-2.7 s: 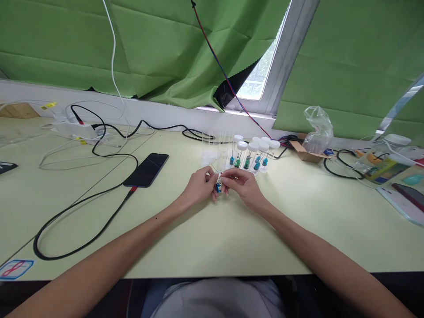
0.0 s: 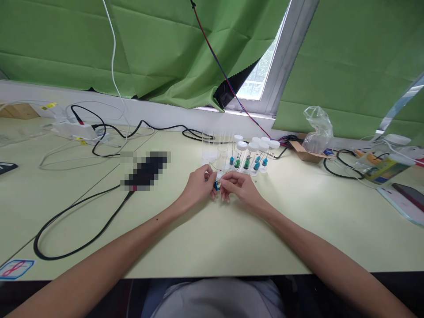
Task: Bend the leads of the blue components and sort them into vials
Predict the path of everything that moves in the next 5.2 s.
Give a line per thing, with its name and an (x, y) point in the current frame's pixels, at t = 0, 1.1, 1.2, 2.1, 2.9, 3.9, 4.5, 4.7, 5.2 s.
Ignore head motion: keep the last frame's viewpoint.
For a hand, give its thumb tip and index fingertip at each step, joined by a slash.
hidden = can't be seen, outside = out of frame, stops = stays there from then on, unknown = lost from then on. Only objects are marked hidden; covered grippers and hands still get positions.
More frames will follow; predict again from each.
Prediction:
right hand: (222, 181)/(220, 185) (226, 174)/(223, 187) (226, 174)/(223, 186) (227, 175)/(219, 182) (225, 177)/(215, 181) (221, 182)/(219, 186) (222, 180)/(222, 189) (222, 181)/(223, 190) (225, 177)/(219, 185)

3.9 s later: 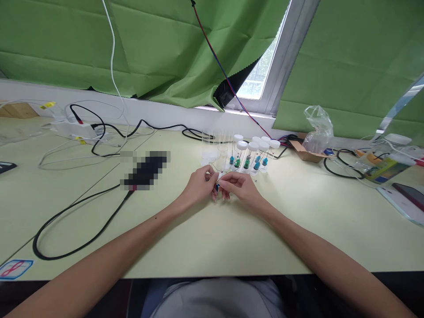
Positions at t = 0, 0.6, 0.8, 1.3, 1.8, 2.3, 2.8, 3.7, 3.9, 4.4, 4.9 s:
left hand: (223, 173)/(215, 181) (224, 174)/(215, 182) (224, 174)/(216, 182) (223, 173)/(216, 181) (224, 171)/(219, 179) (227, 171)/(220, 180) (228, 172)/(221, 180) (229, 172)/(226, 180) stops
right hand: (221, 182)/(219, 186) (222, 180)/(222, 189) (222, 181)/(223, 189) (225, 177)/(219, 185) (228, 173)/(222, 181) (227, 176)/(223, 181) (226, 177)/(223, 183) (229, 175)/(225, 175) (230, 176)/(224, 176) (231, 175)/(224, 177) (232, 173)/(226, 174)

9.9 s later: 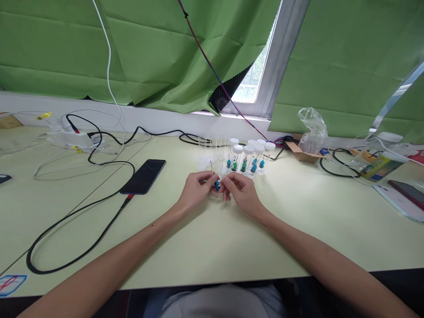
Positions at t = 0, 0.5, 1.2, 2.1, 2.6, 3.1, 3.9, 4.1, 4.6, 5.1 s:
right hand: (224, 178)/(223, 186) (225, 177)/(220, 183) (224, 181)/(213, 182) (220, 184)/(218, 186) (225, 178)/(220, 186) (227, 177)/(218, 182) (227, 176)/(217, 181) (227, 177)/(217, 181) (226, 178)/(218, 185) (228, 174)/(221, 183)

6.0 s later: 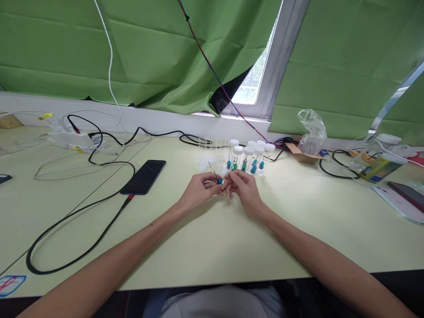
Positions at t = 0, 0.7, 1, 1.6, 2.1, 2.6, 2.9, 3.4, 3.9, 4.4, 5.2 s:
blue component with wire leads: (219, 181) (218, 179) (218, 179) (218, 180) (218, 180) (219, 180) (217, 179) (213, 176) (213, 175) (213, 178) (216, 184)
left hand: (228, 184)/(225, 183) (224, 183)/(220, 181) (222, 183)/(219, 182) (221, 183)/(220, 182) (222, 184)/(221, 183) (222, 183)/(221, 182) (222, 182)/(220, 181) (219, 180)/(214, 180) (219, 179)/(214, 180) (219, 181)/(215, 181) (225, 186)/(219, 190)
right hand: (230, 172)/(228, 180) (230, 171)/(232, 180) (230, 170)/(231, 183) (230, 172)/(232, 185) (231, 173)/(234, 186) (231, 172)/(234, 185) (231, 171)/(233, 185) (231, 177)/(236, 190) (226, 187)/(233, 196) (227, 190)/(232, 197) (227, 187)/(225, 188)

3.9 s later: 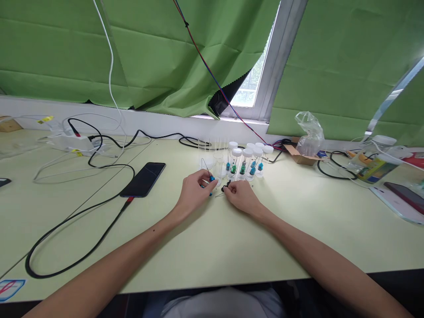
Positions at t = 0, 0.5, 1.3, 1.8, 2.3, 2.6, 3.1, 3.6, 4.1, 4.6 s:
blue component with wire leads: (212, 178) (213, 180) (216, 186) (217, 191) (216, 188) (215, 186) (214, 183) stops
small black cap: (224, 189) (224, 188) (224, 189) (223, 190) (222, 190) (221, 188) (221, 184) stops
left hand: (218, 181)/(213, 182) (219, 183)/(214, 183) (224, 188)/(218, 192) (221, 183)/(217, 195) (216, 178)/(214, 194) (213, 172)/(213, 188) (209, 175)/(212, 187) (211, 178)/(215, 188) (213, 177)/(214, 186) (214, 176)/(214, 184)
right hand: (225, 189)/(232, 198) (226, 192)/(231, 198) (226, 189)/(224, 190) (225, 190)/(224, 191) (224, 190)/(222, 192) (223, 187)/(222, 188) (222, 182)/(223, 184) (221, 182)/(223, 183) (220, 184)/(223, 182) (220, 186)/(222, 174)

